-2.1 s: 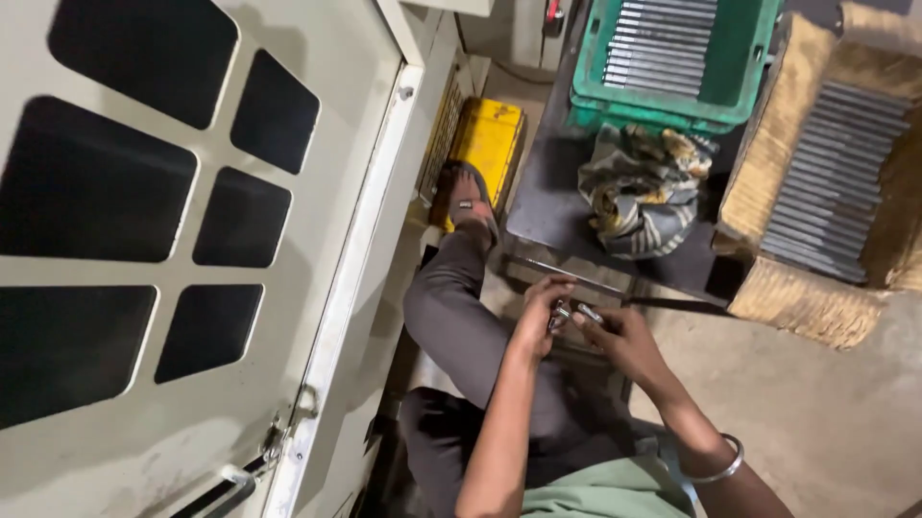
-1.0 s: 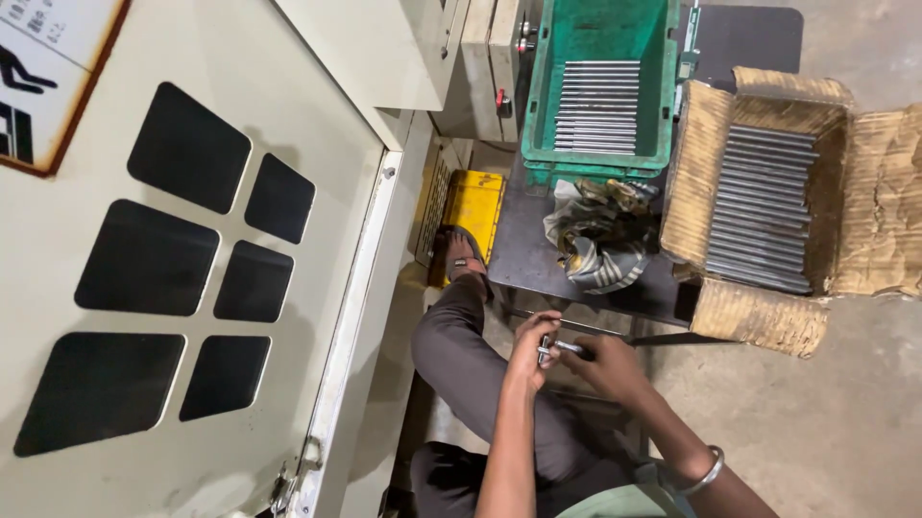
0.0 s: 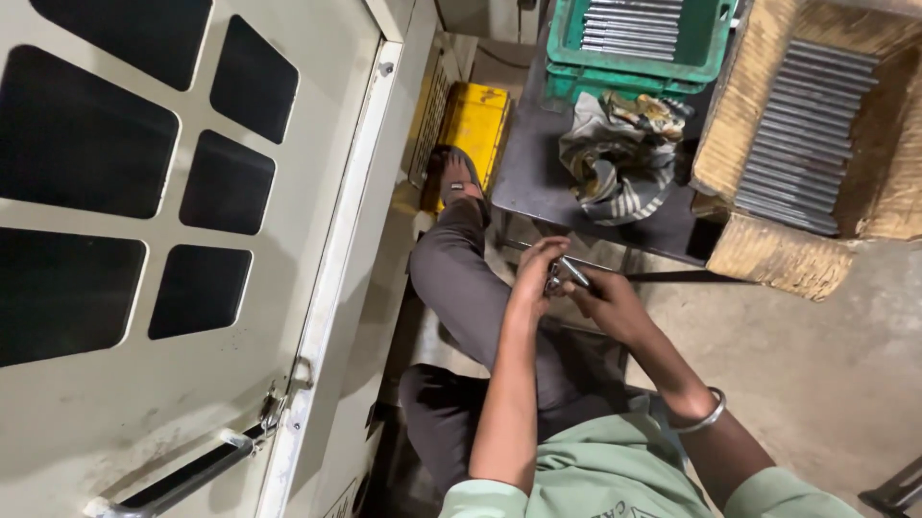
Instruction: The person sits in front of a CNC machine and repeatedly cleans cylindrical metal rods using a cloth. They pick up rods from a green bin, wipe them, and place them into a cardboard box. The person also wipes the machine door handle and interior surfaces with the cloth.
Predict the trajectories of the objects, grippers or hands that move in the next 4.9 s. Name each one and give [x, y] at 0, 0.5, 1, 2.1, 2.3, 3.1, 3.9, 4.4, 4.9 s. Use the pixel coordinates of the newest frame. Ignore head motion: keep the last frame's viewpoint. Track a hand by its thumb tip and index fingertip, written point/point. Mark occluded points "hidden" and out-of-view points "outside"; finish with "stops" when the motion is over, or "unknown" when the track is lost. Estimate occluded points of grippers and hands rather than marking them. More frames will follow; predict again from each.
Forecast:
short steel rod: [573, 272] [564, 266] [581, 286] [563, 270] [611, 241] hidden hidden hidden hidden
small flat metal gauge: [553, 279] [550, 282] [558, 285] [543, 273] [531, 248] [543, 272] [531, 195] [534, 184] [526, 179]
stained striped cloth: [622, 157] [622, 157] [622, 157] [622, 157] [622, 157] [622, 157] [622, 157] [622, 157] [619, 126]
left hand: [560, 247]/[565, 244] [556, 251]/[568, 243] [567, 252]/[566, 237] [550, 248]/[549, 234] [551, 234]/[542, 228] [542, 244]/[540, 247] [541, 198]/[528, 180] [548, 187]/[517, 167] [514, 200]/[504, 190]
right hand: [565, 287]/[565, 292] [560, 281]/[560, 257] [570, 294]/[580, 289] [557, 287]/[564, 271] [592, 254]/[589, 255] [626, 17]/[624, 6] [594, 16]/[593, 22] [619, 4]/outside [595, 176]/[596, 122]

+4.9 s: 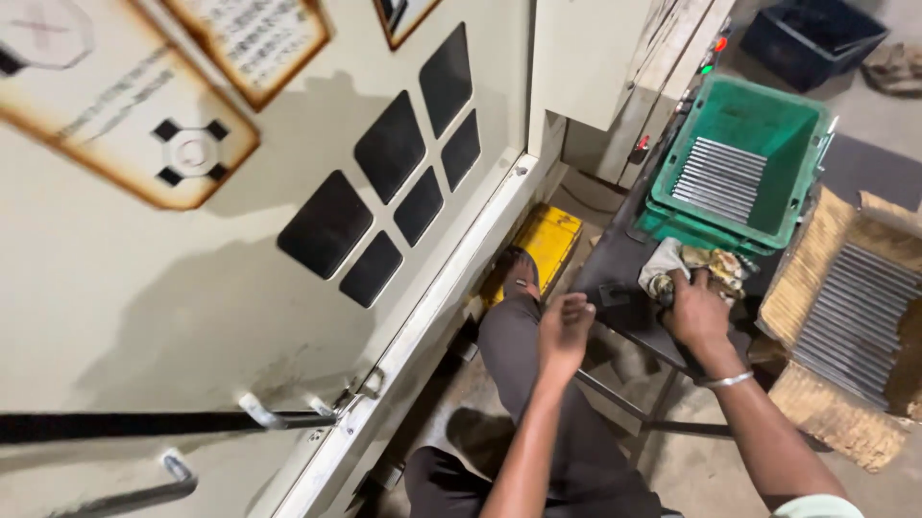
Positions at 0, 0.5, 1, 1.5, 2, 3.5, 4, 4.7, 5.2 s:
stained striped cloth: [691, 276] [562, 312] [431, 419] [406, 430] [417, 393] [660, 274] [627, 305] stops
left hand: [591, 308]/[583, 298] [548, 329]/[570, 312] [415, 378]/[429, 352] [410, 431]/[394, 412] [444, 376]/[422, 363] outside [129, 433]/[111, 412] [22, 466]/[94, 420] [67, 414]/[157, 396]
right hand: [661, 312]/[671, 268] [558, 376]/[573, 325] [442, 378]/[426, 332] [492, 451]/[494, 390] [498, 463]/[470, 433] [598, 320]/[614, 287] [428, 383]/[432, 297] [213, 405]/[211, 405] [198, 346]/[193, 352]

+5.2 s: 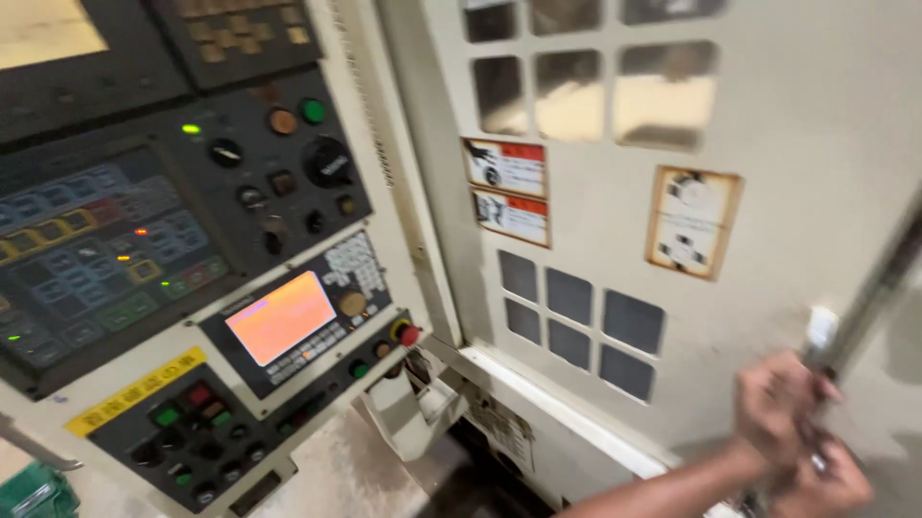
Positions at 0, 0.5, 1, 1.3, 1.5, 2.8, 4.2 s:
left hand: [798, 371]/[804, 415] [794, 357]/[810, 393] [769, 349]/[793, 388] [788, 358]/[814, 398] [817, 398]/[831, 411] outside [858, 449]/[857, 430]
right hand: [808, 418]/[798, 413] [774, 347]/[767, 352] [764, 404]/[761, 412] [778, 417]/[777, 425] [804, 444]/[802, 450] [820, 477]/[814, 497] [842, 499]/[824, 475]

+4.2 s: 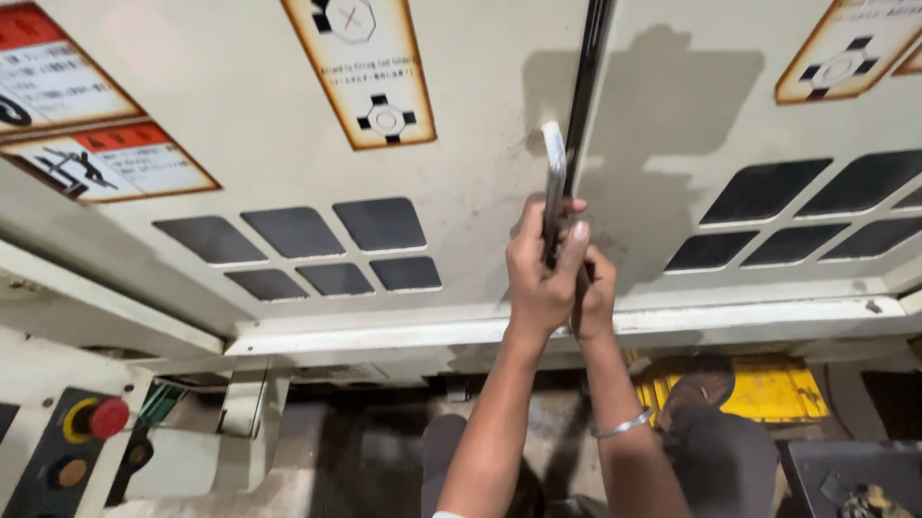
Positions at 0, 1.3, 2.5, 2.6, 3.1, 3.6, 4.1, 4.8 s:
right hand: [577, 259]/[561, 247] [563, 253]/[548, 245] [564, 249]/[550, 233] [564, 249]/[550, 233] [565, 249]/[549, 229] [566, 247]/[548, 230] [567, 251]/[550, 229] [564, 251]/[549, 243]

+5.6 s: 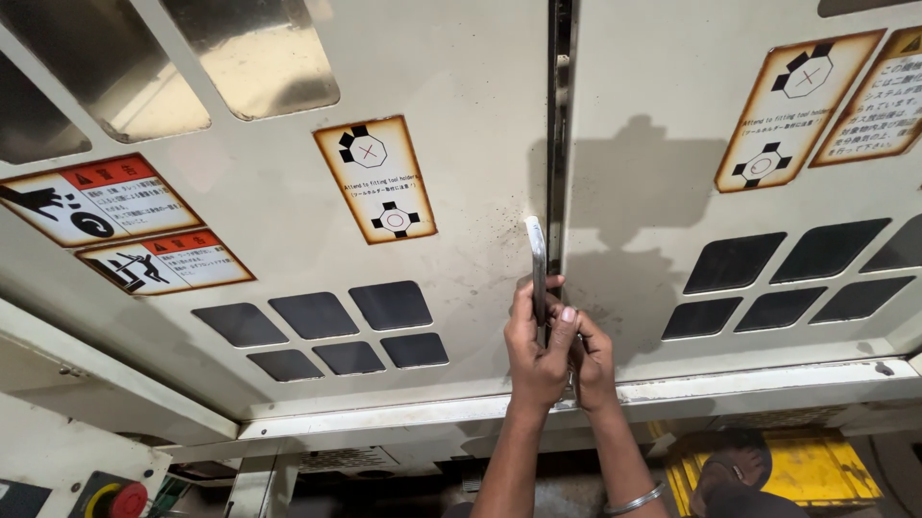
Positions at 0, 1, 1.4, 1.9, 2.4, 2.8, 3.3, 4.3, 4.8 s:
left hand: [570, 309]/[558, 281] [573, 308]/[560, 282] [575, 308]/[560, 279] [571, 316]/[546, 275] [573, 316]/[549, 276] [576, 318]/[548, 279] [581, 324]/[554, 285] [571, 310]/[545, 271] [574, 310]/[543, 267]
right hand: [568, 325]/[553, 313] [567, 325]/[554, 309] [569, 323]/[556, 307] [575, 322]/[559, 324] [578, 322]/[560, 324] [580, 321]/[564, 321] [580, 333]/[571, 317] [574, 316]/[562, 310] [580, 316]/[571, 295]

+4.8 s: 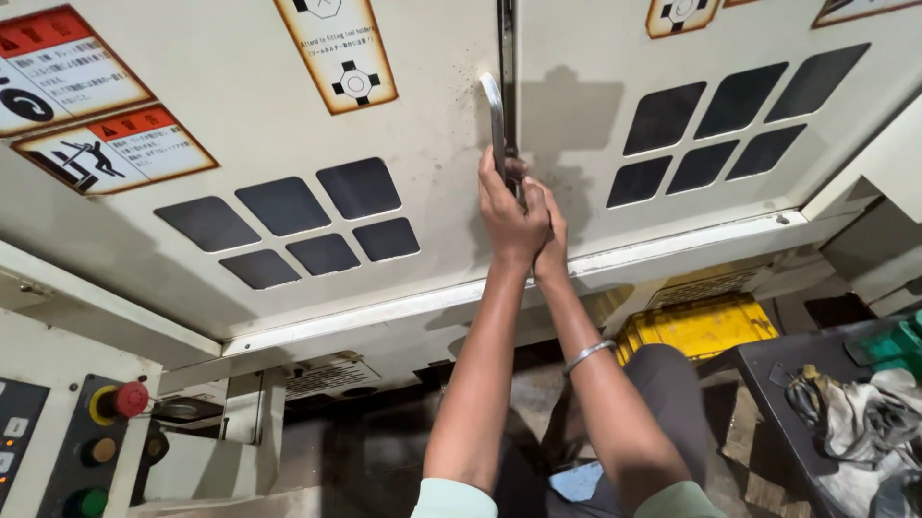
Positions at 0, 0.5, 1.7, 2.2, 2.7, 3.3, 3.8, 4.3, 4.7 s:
left hand: [525, 184]/[494, 144] [522, 194]/[493, 162] [523, 201]/[498, 174] [522, 202]/[495, 172] [519, 205]/[489, 177] [520, 203]/[489, 177] [518, 203]/[488, 177] [520, 204]/[492, 175] [518, 200]/[492, 169]
right hand: [531, 197]/[522, 181] [534, 215]/[527, 195] [533, 227]/[528, 203] [533, 228]/[529, 205] [531, 227]/[526, 204] [528, 231]/[525, 208] [528, 233]/[524, 208] [534, 230]/[528, 207] [535, 224]/[527, 202]

